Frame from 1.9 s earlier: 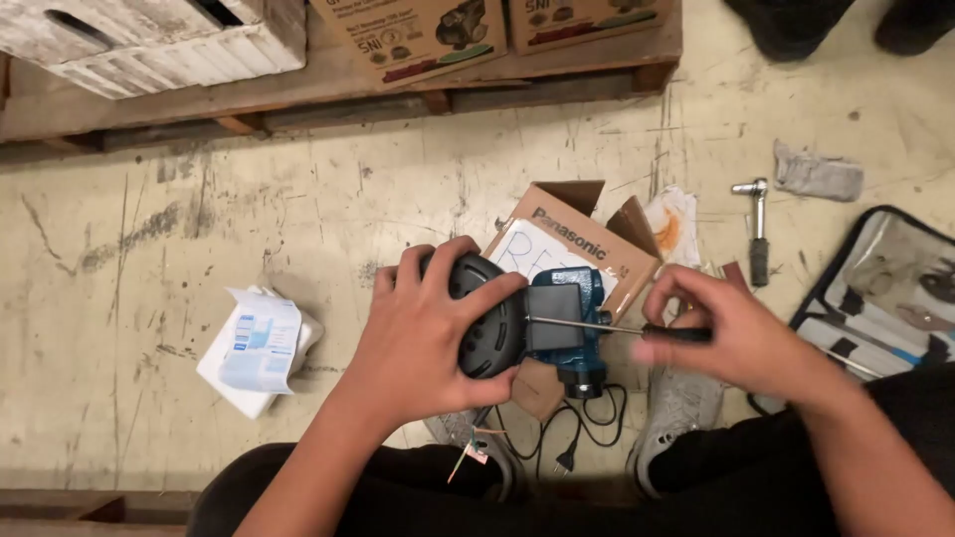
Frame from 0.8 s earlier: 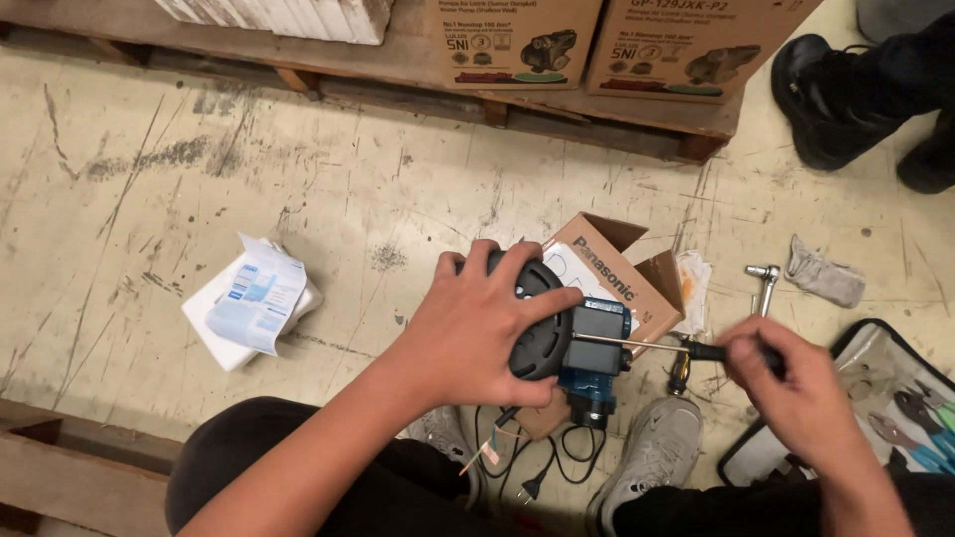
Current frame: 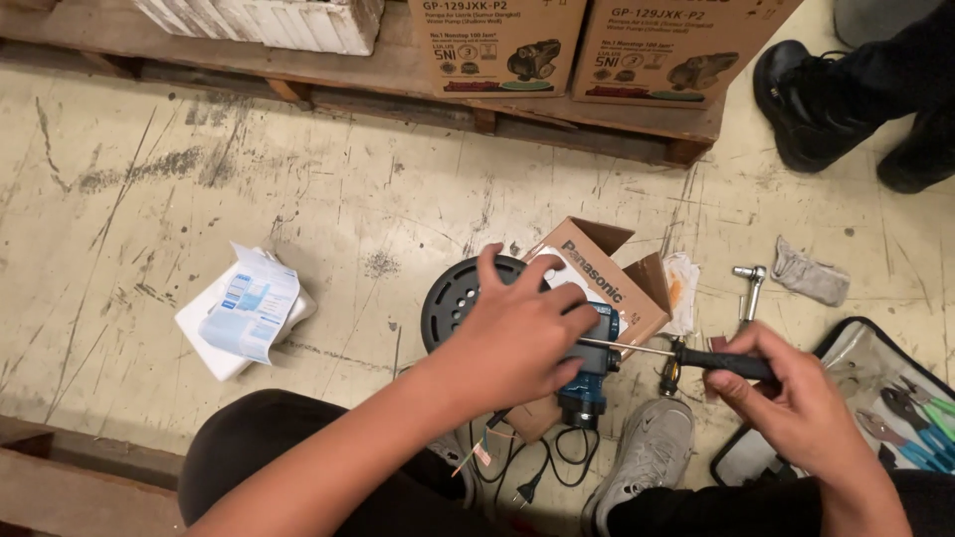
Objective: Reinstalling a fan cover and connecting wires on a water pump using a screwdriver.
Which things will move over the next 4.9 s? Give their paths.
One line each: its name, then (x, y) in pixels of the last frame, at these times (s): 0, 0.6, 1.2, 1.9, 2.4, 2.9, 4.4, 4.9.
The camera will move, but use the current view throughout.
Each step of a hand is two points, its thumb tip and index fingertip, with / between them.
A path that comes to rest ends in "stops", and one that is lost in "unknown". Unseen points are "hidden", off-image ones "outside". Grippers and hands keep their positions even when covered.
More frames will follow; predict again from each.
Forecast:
blue water pump: (549, 336) (550, 339) (545, 341) (548, 337) (545, 334) (535, 340) (568, 383) (577, 353)
long black-handled screwdriver: (675, 355) (659, 360) (657, 355) (665, 353) (668, 346) (659, 338) hidden hidden
left hand: (579, 371)/(584, 329) (587, 356)/(562, 359) (564, 348)/(550, 357) (578, 345)/(551, 359) (601, 350)/(575, 352) (620, 343)/(610, 334) (546, 420)/(563, 290) (533, 407)/(573, 273)
right hand: (711, 380)/(717, 379) (718, 348)/(708, 407) (688, 356)/(675, 338) (688, 368)/(713, 344) (682, 362)/(699, 343) (660, 367)/(686, 377) (882, 422)/(881, 450) unknown

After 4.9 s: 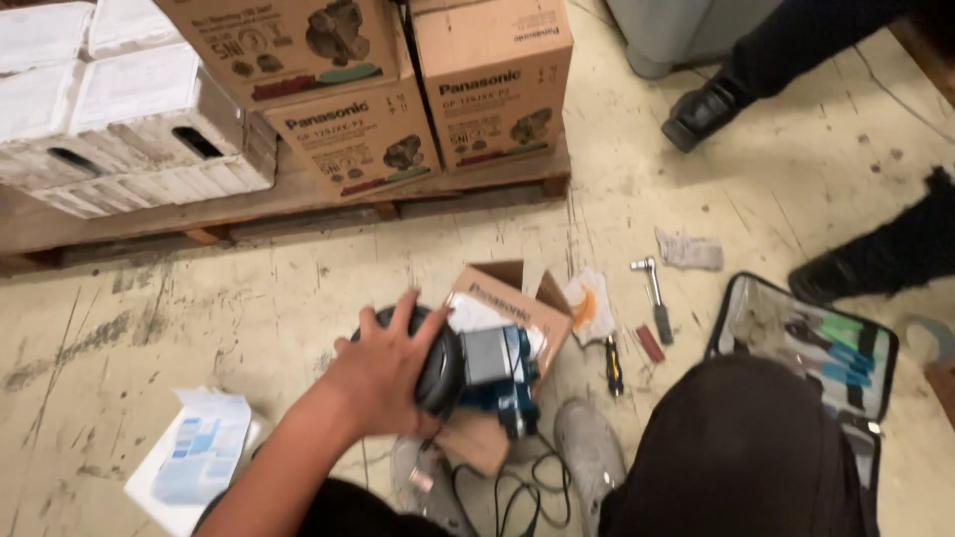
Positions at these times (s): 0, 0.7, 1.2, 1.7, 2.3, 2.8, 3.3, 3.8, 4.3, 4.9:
blue water pump: (469, 368) (461, 358) (463, 365) (445, 332) (473, 341) (498, 324) (495, 363) (484, 377) (565, 360) (699, 258)
open Panasonic cardboard box with white label: (495, 351) (495, 351) (495, 351) (495, 351) (495, 351) (495, 351) (495, 351) (495, 351) (460, 401) (434, 375)
left hand: (444, 427)/(446, 305) (440, 383)/(404, 300) (460, 394)/(372, 314) (409, 399)/(338, 368) (468, 420)/(392, 352) (444, 423)/(403, 328) (425, 448)/(409, 344) (399, 454)/(384, 369) (484, 299)/(501, 278) (418, 292)/(397, 296)

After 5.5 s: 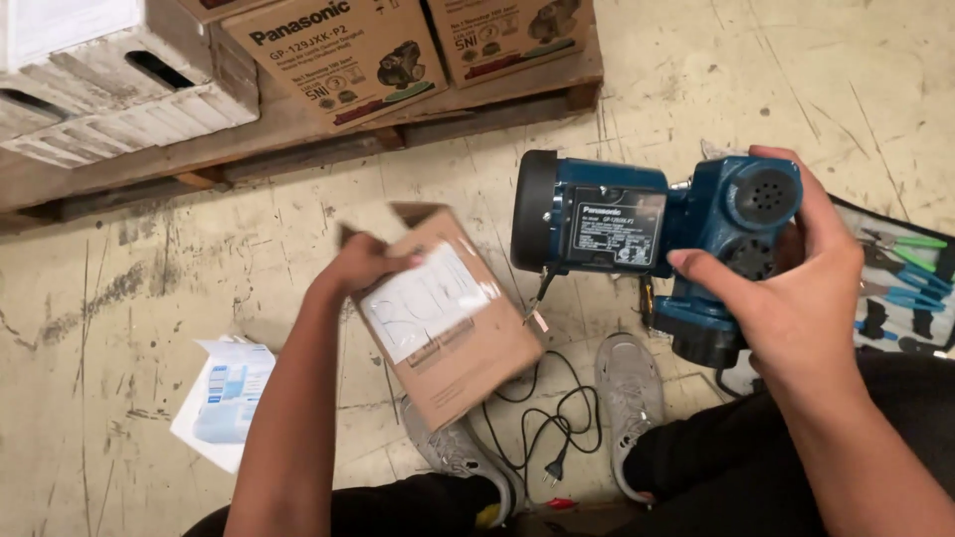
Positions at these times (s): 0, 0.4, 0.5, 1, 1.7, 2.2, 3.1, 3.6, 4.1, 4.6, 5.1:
blue water pump: (660, 236) (644, 232) (639, 236) (559, 270) (518, 243) (533, 236) stops
open Panasonic cardboard box with white label: (445, 313) (431, 264) (437, 274) (490, 284) (504, 282) (502, 292) (510, 279) stops
black power cord with plug and alligator clips: (549, 421) (549, 421) (549, 421) (549, 421) (549, 421) (549, 421) (546, 407) (534, 450) (533, 410) (522, 381) (518, 371)
left hand: (417, 262)/(395, 272) (382, 250)/(374, 265) (394, 261)/(391, 274) (423, 275)/(424, 262) (423, 265)/(420, 264) (413, 310)/(405, 287) (376, 478)/(383, 441) (417, 378)/(420, 357) (481, 339)/(481, 318) (467, 337)/(470, 328) (465, 330)/(464, 321)
right hand: (671, 253)/(741, 161) (649, 250)/(715, 160) (643, 258)/(701, 168) (569, 282)/(589, 197) (523, 221)/(539, 162) (568, 312)/(560, 288) (530, 495)/(545, 490) (574, 508)/(560, 470) (526, 385)/(521, 360) (507, 330)/(506, 324) (491, 320)/(483, 315)

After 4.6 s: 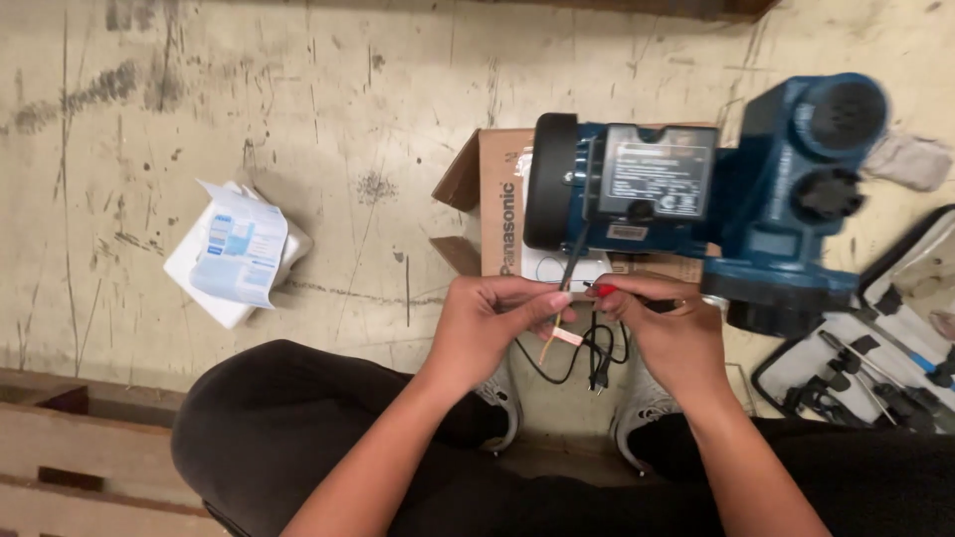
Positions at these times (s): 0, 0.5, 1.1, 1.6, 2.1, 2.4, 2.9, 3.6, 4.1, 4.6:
black power cord with plug and alligator clips: (582, 343) (581, 326) (590, 316) (576, 316) (578, 319) (575, 320) (581, 319) (596, 324) (588, 330) (582, 326)
left hand: (567, 301)/(568, 286) (568, 291)/(561, 275) (565, 305)/(554, 256) (551, 289)/(547, 257) (547, 276)/(558, 264) (552, 278)/(555, 262) (560, 280)/(559, 264) (540, 311)/(546, 284) (562, 320)/(564, 304) (556, 314)/(570, 309)
right hand: (602, 295)/(601, 286) (585, 276)/(578, 269) (622, 275)/(586, 267) (605, 275)/(576, 261) (573, 269)/(568, 266) (584, 260)/(570, 274) (603, 260)/(570, 262) (660, 294)/(650, 294) (626, 323)/(643, 293) (595, 376)/(595, 318)

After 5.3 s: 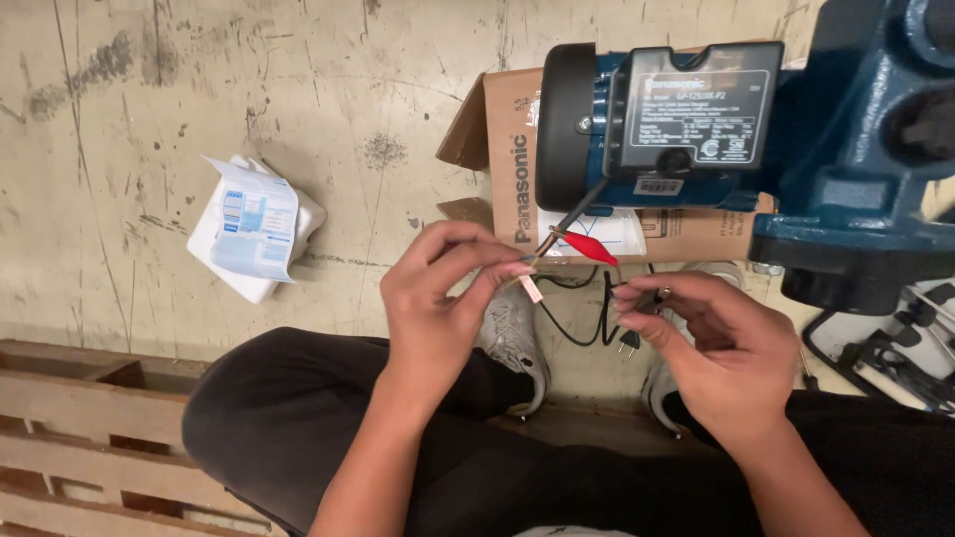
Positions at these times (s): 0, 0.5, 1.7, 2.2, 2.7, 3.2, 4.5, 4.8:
black power cord with plug and alligator clips: (600, 306) (594, 313) (614, 302) (607, 292) (604, 290) (607, 298) (610, 333) (609, 340)
left hand: (523, 264)/(523, 264) (485, 257)/(495, 265) (572, 295)/(572, 284) (574, 293)/(567, 281) (566, 286)/(558, 272) (566, 286)/(572, 281) (588, 292)/(583, 283) (591, 294)/(591, 289)
right hand: (622, 321)/(639, 284) (618, 328)/(630, 286) (675, 305)/(628, 283) (659, 303)/(610, 281) (615, 280)/(593, 268) (661, 282)/(616, 275) (654, 284)/(625, 284) (659, 286)/(624, 284)

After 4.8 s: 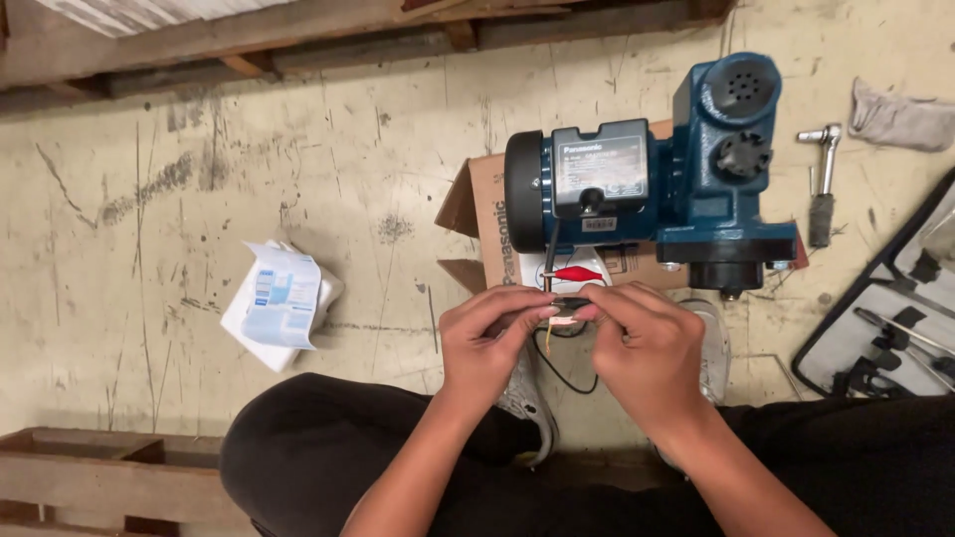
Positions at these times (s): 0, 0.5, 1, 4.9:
left hand: (552, 304)/(549, 298) (544, 301)/(540, 281) (500, 279)/(502, 287) unknown
right hand: (608, 297)/(578, 295) (562, 303)/(558, 290) (651, 364)/(669, 377) unknown

